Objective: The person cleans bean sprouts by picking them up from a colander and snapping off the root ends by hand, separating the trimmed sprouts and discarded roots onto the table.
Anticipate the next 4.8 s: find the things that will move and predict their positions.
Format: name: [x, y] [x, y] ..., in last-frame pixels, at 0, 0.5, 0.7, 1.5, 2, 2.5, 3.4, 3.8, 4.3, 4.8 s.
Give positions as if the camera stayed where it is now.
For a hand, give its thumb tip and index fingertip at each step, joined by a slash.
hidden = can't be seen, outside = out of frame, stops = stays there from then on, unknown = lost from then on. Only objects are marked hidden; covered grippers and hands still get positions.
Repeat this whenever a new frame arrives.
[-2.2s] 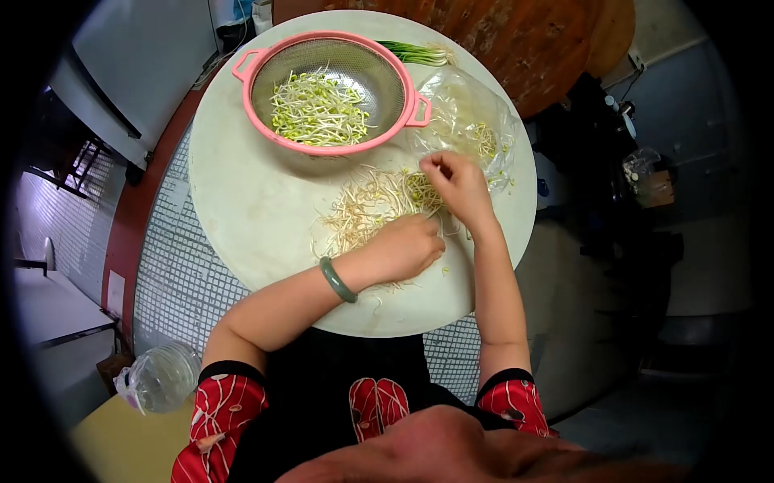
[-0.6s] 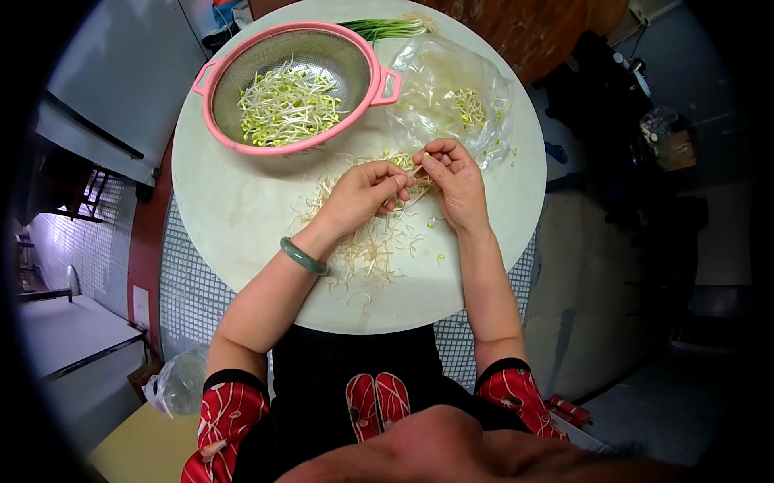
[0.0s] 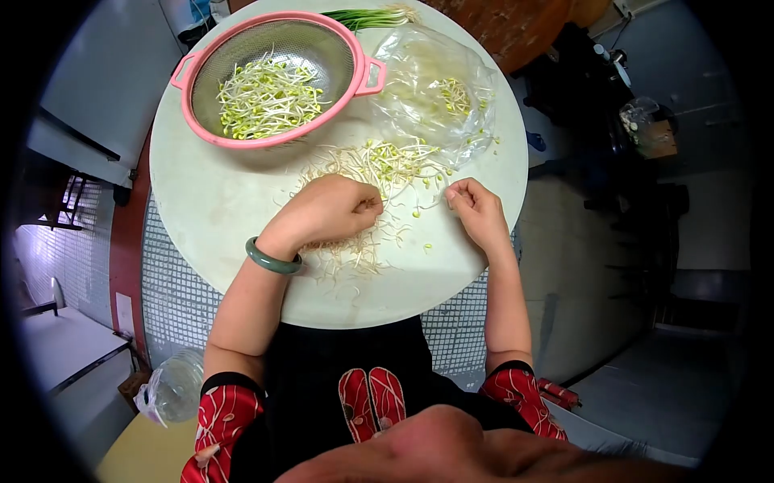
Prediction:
small bunch of bean sprouts: [449, 197] [442, 197] [425, 195] [484, 177] [452, 198] [444, 212] [436, 147] [454, 147] [440, 166] [430, 172]
left hand: [372, 210]/[366, 214] [396, 196]/[398, 189] [414, 203]/[416, 200] [392, 206]/[398, 202] [398, 189]/[406, 177] [396, 195]/[397, 189] [401, 214]/[398, 208] [387, 177]/[384, 172] [387, 173]/[390, 158] [388, 178]/[390, 170]
right hand: [447, 194]/[454, 199] [439, 184]/[444, 187] [431, 174]/[435, 174] [492, 173]/[483, 163] [439, 203]/[446, 204] [432, 214]/[434, 217] [433, 155]/[436, 147] [444, 156]/[449, 149] [427, 173]/[430, 171] [421, 177]/[426, 172]

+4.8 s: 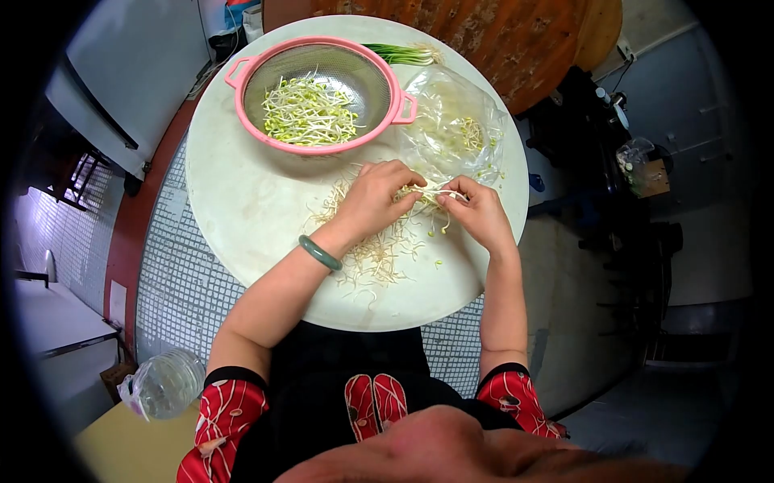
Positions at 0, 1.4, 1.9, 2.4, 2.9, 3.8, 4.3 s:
small bunch of bean sprouts: [449, 194] [460, 190] [339, 94] hidden hidden hidden hidden
small bunch of bean sprouts: hidden hidden hidden hidden [402, 169] [413, 182] [383, 150]
left hand: [416, 195]/[418, 188] [401, 172]/[404, 175] [417, 227]/[416, 221] [422, 239]/[411, 233] [396, 179]/[406, 161] [413, 180]/[412, 182] [383, 151]/[390, 149]
right hand: [442, 198]/[445, 195] [453, 191]/[456, 194] [343, 86]/[346, 73] [438, 148]/[431, 155] [433, 194]/[440, 187] [418, 194]/[417, 193] [413, 226]/[418, 224]

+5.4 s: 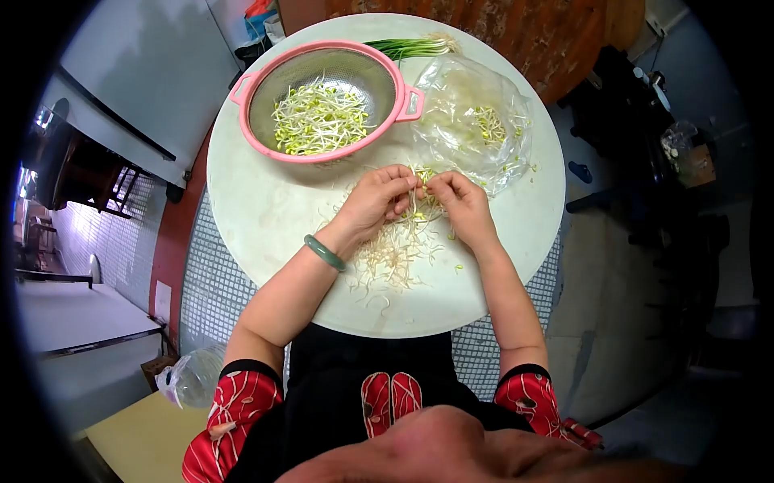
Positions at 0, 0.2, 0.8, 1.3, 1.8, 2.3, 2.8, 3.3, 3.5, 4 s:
small bunch of bean sprouts: [414, 188] [411, 224] [383, 207] [374, 162] [384, 161] [428, 186] [395, 164] [388, 162] [385, 167] [381, 156]
left hand: [417, 178]/[418, 186] [430, 204]/[427, 209] [408, 191]/[409, 193] [379, 151]/[383, 158] [400, 168]/[405, 168] [426, 191]/[433, 195] [404, 167]/[412, 176] [391, 155]/[401, 162] [380, 150]/[391, 154] [396, 161]/[398, 162]
right hand: [431, 186]/[428, 185] [434, 187]/[429, 190] [447, 214]/[449, 217] [433, 230]/[434, 222] [456, 188]/[457, 190] [444, 190]/[445, 180] [434, 199]/[434, 194] [437, 200]/[436, 195] [436, 225]/[432, 218] [432, 204]/[441, 197]

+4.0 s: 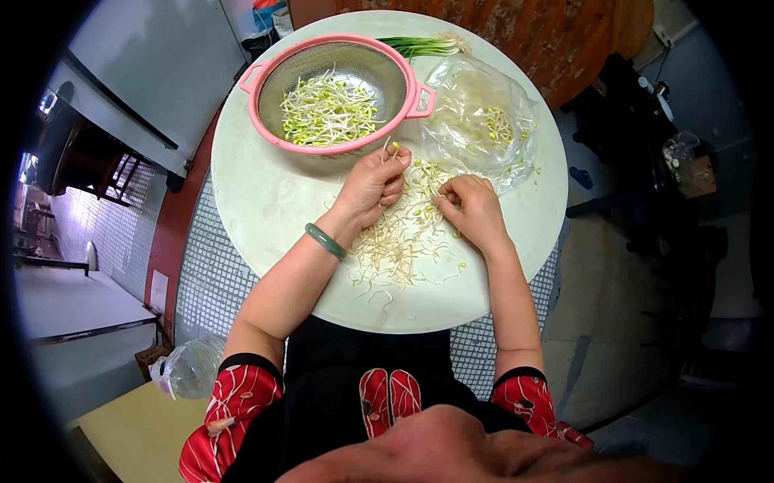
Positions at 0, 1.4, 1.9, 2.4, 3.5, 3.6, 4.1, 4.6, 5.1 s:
small bunch of bean sprouts: [391, 151] [426, 202] [425, 206] [421, 185] [407, 166] [410, 166] [398, 148] [334, 82] hidden
left hand: [406, 157]/[408, 157] [441, 201]/[442, 214] [437, 196]/[440, 204] [432, 186]/[434, 192] [423, 168]/[429, 176] [426, 172]/[431, 180] [402, 151]/[409, 157] [340, 106]/[335, 82] [420, 166]/[428, 158]
right hand: [439, 201]/[448, 195] [443, 191]/[436, 182] [447, 191]/[448, 191] [463, 184]/[462, 183] [440, 194]/[444, 196] [437, 196]/[440, 198] [425, 236]/[431, 232] [517, 177]/[517, 175] [515, 181]/[519, 174]

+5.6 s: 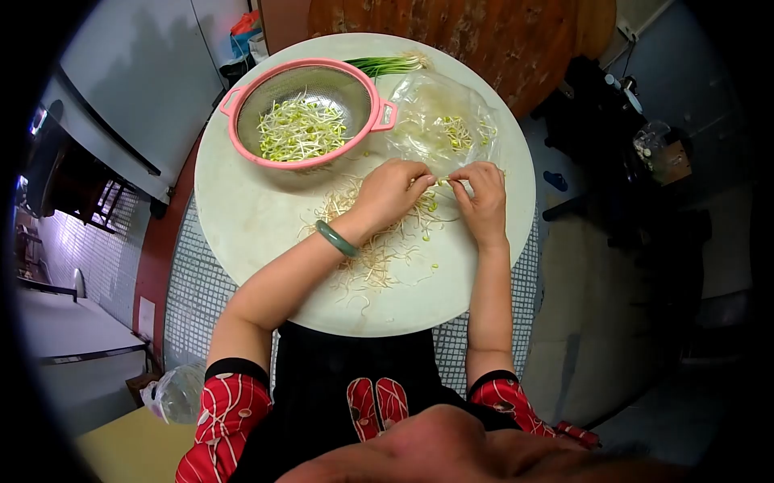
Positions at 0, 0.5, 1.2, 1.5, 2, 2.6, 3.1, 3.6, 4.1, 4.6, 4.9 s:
bean sprout with yellow-green head: [445, 182] [408, 186] [392, 187] [397, 177] [398, 181] [366, 164] [358, 156] [324, 129] hidden hidden hidden
left hand: [430, 182]/[422, 173] [399, 174]/[409, 176] [392, 190]/[394, 192] [390, 194]/[387, 194] [393, 197]/[394, 198] [368, 166]/[374, 163] [364, 165]/[372, 162] [317, 134]/[322, 124] [320, 143]/[324, 128] [396, 180]/[397, 166] [390, 174]/[392, 170]
right hand: [454, 182]/[458, 177] [413, 163]/[405, 154] [409, 164]/[397, 159] [403, 173]/[401, 163] [404, 167]/[399, 159] [384, 187]/[378, 187] [378, 186]/[370, 187] [358, 227]/[358, 223] [434, 207]/[438, 203] [415, 176]/[420, 171] [407, 178]/[412, 173]

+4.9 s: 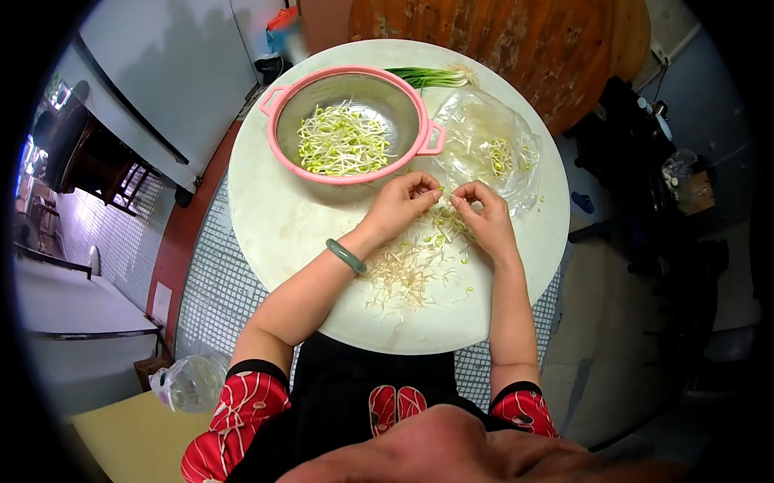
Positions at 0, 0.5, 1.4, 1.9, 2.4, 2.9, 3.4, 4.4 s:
small bunch of bean sprouts: [441, 197] [433, 190] [431, 181] [430, 181] [430, 172] [379, 134] hidden hidden
left hand: [437, 195]/[438, 192] [426, 182]/[430, 185] [426, 182]/[429, 173] [425, 181]/[426, 170] [422, 174]/[426, 159] [373, 148]/[387, 126] [417, 208]/[433, 195] [434, 209]/[435, 210]
right hand: [453, 202]/[458, 196] [475, 196]/[475, 194] [447, 201]/[430, 197] [440, 211]/[438, 213] [437, 232]/[431, 231] [456, 210]/[460, 209] [464, 207]/[465, 204] [457, 210]/[455, 201]

